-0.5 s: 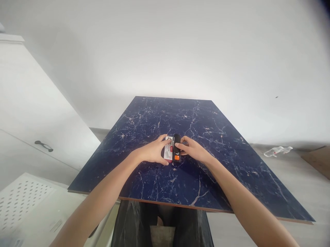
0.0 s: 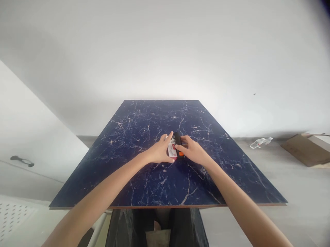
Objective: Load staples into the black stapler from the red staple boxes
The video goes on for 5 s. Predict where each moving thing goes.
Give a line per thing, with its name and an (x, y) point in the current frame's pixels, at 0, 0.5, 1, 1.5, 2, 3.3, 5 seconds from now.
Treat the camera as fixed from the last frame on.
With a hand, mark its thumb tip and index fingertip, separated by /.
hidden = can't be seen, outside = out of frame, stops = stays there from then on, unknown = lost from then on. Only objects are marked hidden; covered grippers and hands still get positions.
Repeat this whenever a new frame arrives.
black stapler with orange button: (179, 145) (223, 132) (224, 134) (224, 134) (224, 134) (165, 130) (125, 128)
red and white staple box: (172, 151) (218, 138) (217, 138) (216, 139) (216, 139) (159, 139) (103, 145)
red and white staple box: (173, 157) (219, 142) (218, 144) (218, 145) (218, 145) (160, 146) (105, 146)
small white printed box: (172, 141) (212, 129) (209, 130) (209, 130) (209, 130) (157, 130) hidden
left hand: (175, 160)/(173, 130) (223, 148)/(217, 124) (191, 133)/(189, 134) (166, 145)/(165, 149) (167, 143)/(163, 148) (135, 129)/(135, 126) (126, 132)/(132, 124)
right hand: (177, 145)/(179, 139) (219, 131)/(220, 130) (203, 130)/(204, 122) (172, 145)/(167, 145) (171, 143)/(168, 143) (163, 134)/(167, 132) unknown

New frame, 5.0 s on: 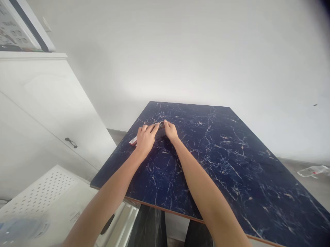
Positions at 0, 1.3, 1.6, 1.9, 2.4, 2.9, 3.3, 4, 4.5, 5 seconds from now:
black stapler with orange button: (154, 128) (149, 134) (152, 130) (147, 130) stops
red and white staple box: (134, 141) (143, 125) (145, 129) (147, 133) (150, 140) (154, 140) stops
left hand: (154, 132)/(159, 124) (144, 128)/(142, 123) (155, 132)/(154, 127) (144, 132)/(145, 130) (137, 126)/(139, 123) (190, 152)/(194, 144) (194, 157)/(195, 148) unknown

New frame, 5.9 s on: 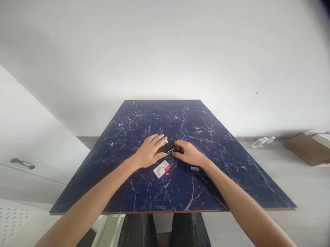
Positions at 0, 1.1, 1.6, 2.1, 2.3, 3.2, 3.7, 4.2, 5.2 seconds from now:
black stapler with orange button: (166, 148) (167, 156) (166, 152) stops
silver strip of staples: (195, 168) (190, 152) (186, 143) (179, 152) (178, 152) (180, 154) (180, 154) hidden hidden
left hand: (164, 154)/(167, 138) (159, 155)/(165, 150) (160, 155)/(163, 147) stops
right hand: (174, 153)/(174, 151) (191, 153)/(191, 152) (186, 145)/(188, 144) (180, 155)/(183, 153) (179, 156)/(179, 151) (180, 156)/(175, 141) (180, 157)/(175, 142) (180, 158)/(175, 146) (179, 155)/(178, 155)

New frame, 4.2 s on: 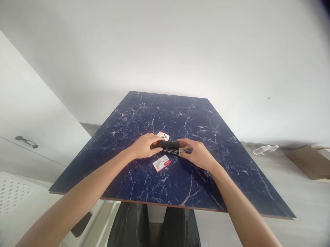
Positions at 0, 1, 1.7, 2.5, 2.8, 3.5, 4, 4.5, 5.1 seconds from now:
black stapler with orange button: (167, 145) (167, 145) (166, 146) (176, 148) stops
red and white staple box: (161, 163) (161, 163) (161, 163) (166, 166) (163, 151) (169, 162) stops
red and white staple box: hidden hidden hidden (150, 140) (150, 140) (151, 146) (166, 151) (169, 154) (169, 152)
left hand: (161, 148)/(164, 140) (161, 148)/(164, 141) (159, 152)/(162, 142) (161, 170)/(170, 153) (165, 158)/(167, 147) (150, 155)/(157, 140) (162, 162)/(168, 140) (167, 166)/(171, 141) (164, 144)/(166, 135)
right hand: (182, 154)/(177, 141) (181, 151)/(179, 150) (183, 152)/(183, 158) (187, 145)/(181, 140) (185, 146)/(180, 137) (184, 147)/(180, 135) (183, 147)/(180, 135) (185, 152)/(179, 138) (186, 150)/(179, 139)

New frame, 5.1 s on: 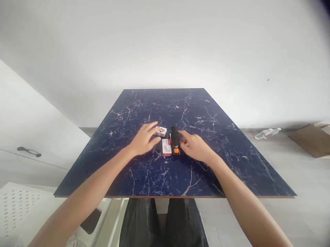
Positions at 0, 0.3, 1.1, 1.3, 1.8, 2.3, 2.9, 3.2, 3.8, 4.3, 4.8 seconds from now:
black stapler with orange button: (175, 141) (175, 141) (175, 140) (178, 139) (221, 122) (232, 115) (233, 124) stops
red and white staple box: (167, 155) (167, 155) (167, 154) (171, 152) (216, 132) (220, 133) (226, 134) stops
red and white staple box: (167, 146) (167, 146) (167, 145) (170, 143) (214, 127) (226, 125) (224, 129) stops
small white printed box: (161, 131) (163, 131) (166, 133) (169, 132) (211, 119) (219, 118) stops
left hand: (160, 139)/(163, 130) (157, 138)/(161, 130) (166, 158)/(167, 131) (170, 154)/(170, 129) (213, 136)/(213, 118) (208, 134)/(209, 119) (166, 134)/(169, 135) (166, 137)/(171, 137) (170, 141)/(176, 138) (170, 141)/(175, 134) (164, 136)/(168, 130)
right hand: (183, 143)/(176, 132) (183, 143)/(175, 133) (183, 141)/(176, 133) (187, 138)/(180, 132) (221, 130)/(223, 121) (225, 124)/(223, 117) (168, 139)/(164, 132) (169, 140)/(164, 133) (175, 140)/(171, 135) (174, 142)/(170, 131) (192, 128)/(190, 118)

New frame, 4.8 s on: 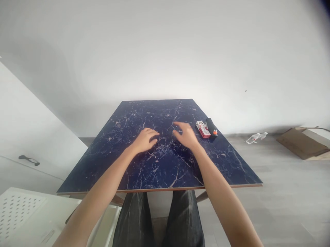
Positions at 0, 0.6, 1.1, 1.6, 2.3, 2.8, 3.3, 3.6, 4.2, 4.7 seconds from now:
black stapler with orange button: (211, 128) (196, 126) (136, 126) (128, 127) (132, 126) (130, 126) (133, 127) (133, 128) (127, 131) (124, 129)
red and white staple box: (206, 136) (191, 137) (130, 138) hidden hidden hidden hidden hidden hidden hidden
red and white staple box: (204, 131) (190, 132) (129, 133) (124, 134) (117, 134) hidden hidden hidden (119, 133) (113, 129)
small white printed box: (200, 125) (186, 125) (130, 126) (124, 125) stops
left hand: (155, 139)/(159, 134) (122, 129)/(120, 121) (117, 128)/(120, 126) (126, 128)/(126, 124) (130, 136)/(136, 127) (125, 134)/(134, 127) (130, 132)/(129, 123) (132, 132)/(131, 123) (120, 135)/(120, 133) (111, 129)/(114, 126)
right hand: (177, 131)/(176, 124) (193, 128)/(197, 123) (132, 131)/(138, 122) unknown

